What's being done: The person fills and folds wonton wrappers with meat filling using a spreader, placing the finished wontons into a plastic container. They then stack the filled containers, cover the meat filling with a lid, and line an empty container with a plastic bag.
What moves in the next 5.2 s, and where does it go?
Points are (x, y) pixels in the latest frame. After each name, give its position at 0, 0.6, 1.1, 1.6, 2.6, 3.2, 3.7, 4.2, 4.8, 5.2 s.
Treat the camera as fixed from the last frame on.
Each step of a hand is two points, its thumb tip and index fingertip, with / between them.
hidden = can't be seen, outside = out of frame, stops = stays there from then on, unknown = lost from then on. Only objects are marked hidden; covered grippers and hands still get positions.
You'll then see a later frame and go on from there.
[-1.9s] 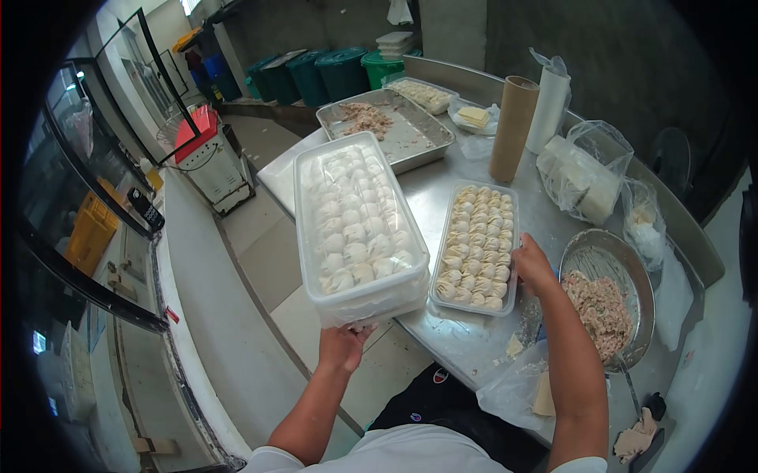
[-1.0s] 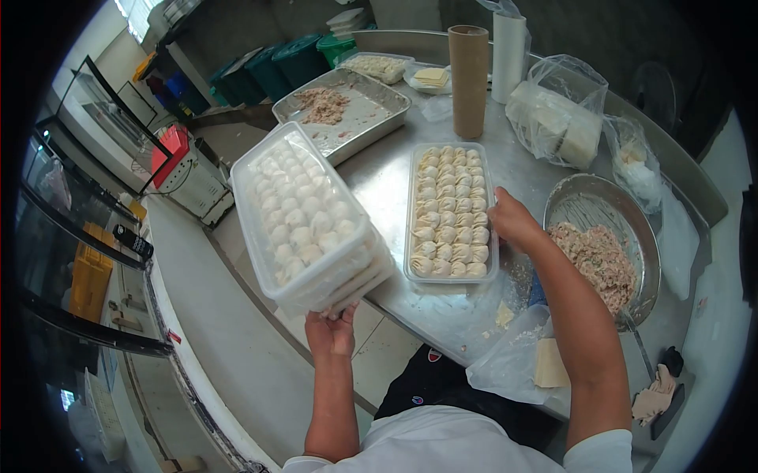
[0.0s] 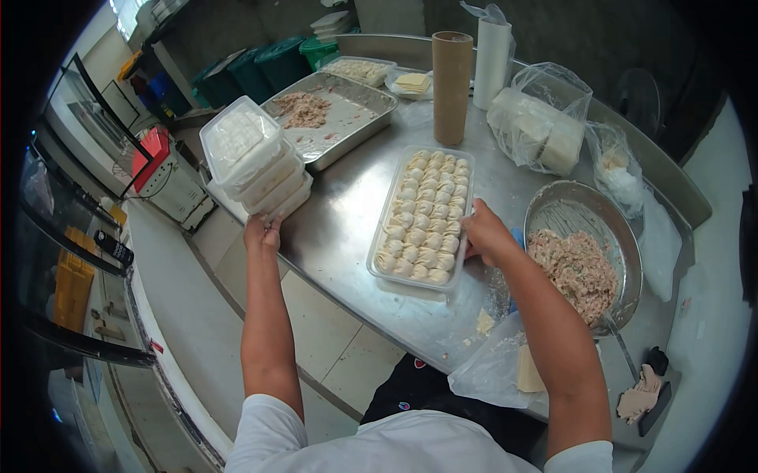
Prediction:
plastic container of wontons: (423, 218) (376, 198) (370, 193) (361, 188) stops
clear plastic lid: (660, 246) (660, 246) (660, 246) (659, 244) (675, 245) (667, 244) (702, 257) (684, 267) (686, 273) (690, 266)
left hand: (260, 205)/(259, 199) (325, 223)/(312, 203) (373, 236)/(365, 200) (372, 225)/(356, 196) (664, 242)/(659, 238) (657, 236)/(653, 215) (678, 254)/(674, 228) (673, 260)/(670, 231) (692, 255)/(695, 248) (709, 230)/(709, 211)
right hand: (463, 217)/(463, 206) (421, 232)/(417, 211) (681, 274)/(681, 274) (670, 289)/(670, 288) (668, 296)/(667, 293) (669, 300)/(670, 298) (678, 291)/(681, 304) (675, 296)/(680, 297) (682, 301)/(684, 304) (688, 300)/(693, 295)

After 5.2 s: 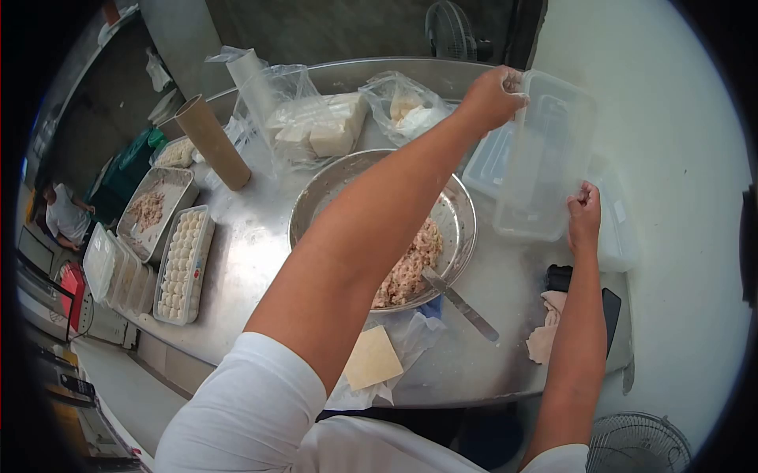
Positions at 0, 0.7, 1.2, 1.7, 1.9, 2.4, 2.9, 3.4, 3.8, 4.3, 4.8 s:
clear plastic lid: (545, 156) (540, 159) (534, 164) (540, 157) (535, 163) (192, 207) (184, 258) (184, 257) (185, 260) (183, 262) (173, 266)
empty clear plastic container: (612, 215) (612, 215) (612, 215) (612, 215) (612, 215) (612, 215) (612, 215) (597, 206) (603, 205) stops
left hand: (529, 100)/(523, 80) (528, 94)/(502, 70) (525, 96)/(509, 76) (545, 93)/(526, 73) (538, 119)/(519, 90) (172, 216)/(169, 198) (155, 274)/(154, 258) (156, 272)/(156, 254) (157, 270)/(156, 256) (155, 276)/(156, 262) (191, 242)/(173, 231)
right hand: (568, 193)/(575, 184) (562, 199)/(572, 189) (559, 201)/(570, 192) (575, 186)/(586, 181) (602, 163)/(609, 157) (504, 217)/(500, 208) (615, 249)/(617, 251) (632, 240)/(641, 237) (640, 239)/(643, 233) (636, 239)/(639, 233) (643, 234)/(641, 229)

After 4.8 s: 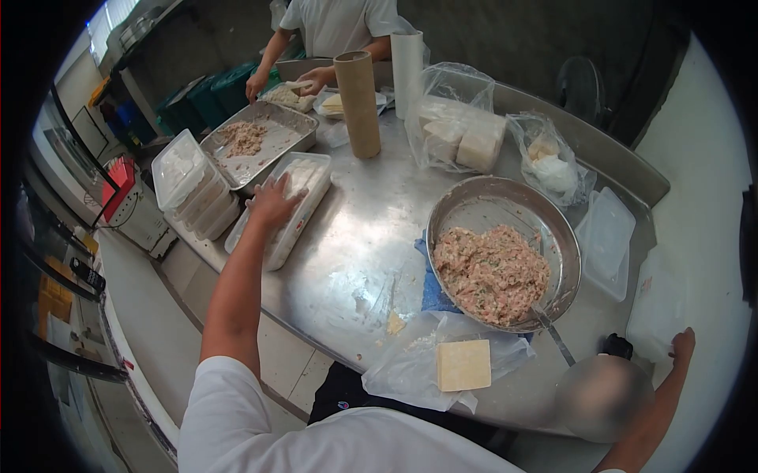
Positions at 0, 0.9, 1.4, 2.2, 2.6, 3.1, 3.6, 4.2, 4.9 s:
clear plastic lid: (281, 208) (285, 204) (250, 223) stops
empty clear plastic container: (659, 302) (649, 280) (498, 199) (348, 259) stops
brown cardboard tube: (358, 104) (358, 104) (358, 104) (358, 104) (358, 104) (358, 104) (358, 104) (369, 102) (346, 121)
thin clear plastic bag: hidden hidden hidden hidden hidden hidden hidden (371, 44) (378, 153)
left hand: (305, 190)/(284, 171) (317, 185)/(308, 161) (348, 193)/(362, 183) (346, 97)/(343, 86) (383, 38)/(367, 56) (384, 36)/(362, 56) (385, 53)/(342, 67) (386, 52)/(357, 61) (342, 216)/(337, 213)
right hand: (679, 333)/(680, 329) (691, 321)/(697, 296) (576, 248)/(585, 212) (551, 394)/(551, 373) (562, 414)/(559, 408) (561, 409)/(557, 405) (559, 405)/(557, 402) (566, 409)/(560, 409) (409, 227)/(426, 201)

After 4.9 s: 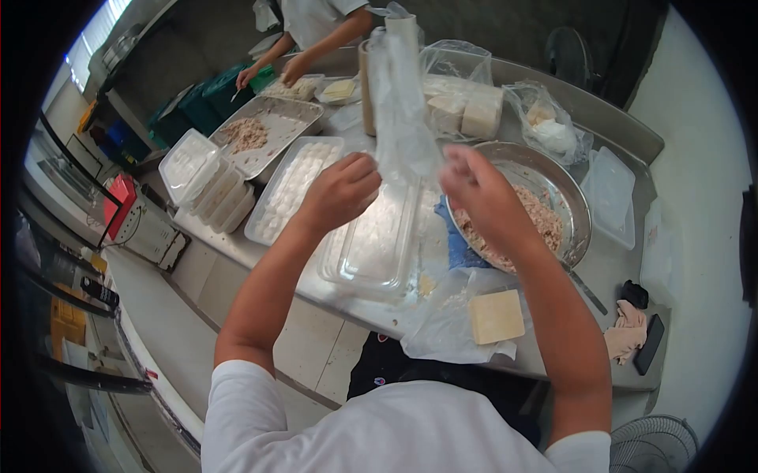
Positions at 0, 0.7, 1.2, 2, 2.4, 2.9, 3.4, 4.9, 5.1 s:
brown cardboard tube: (368, 92) (368, 92) (425, 115) (407, 104) (406, 92) stops
thin clear plastic bag: (400, 118) (402, 151) (419, 132) (387, 95) (343, 140) (381, 174) (490, 101) (479, 217) (389, 218)
thin clear plastic bag: hidden hidden hidden hidden hidden hidden (310, 141) (403, 40) (395, 38)
left hand: (372, 179)/(368, 176) (380, 163)/(378, 149) (371, 205)/(369, 195) (367, 268)/(370, 249) (268, 141)/(295, 136) (352, 186)/(355, 160) (288, 135)/(286, 124) (398, 68)/(392, 62) (356, 167)/(373, 159)
right hand: (442, 175)/(450, 156) (427, 147)/(427, 149) (443, 123)/(447, 122) (413, 56)/(414, 54) (395, 148)/(391, 139) (403, 159)/(406, 160) (522, 124)/(522, 123) (482, 229)/(483, 191) (393, 243)/(394, 201)

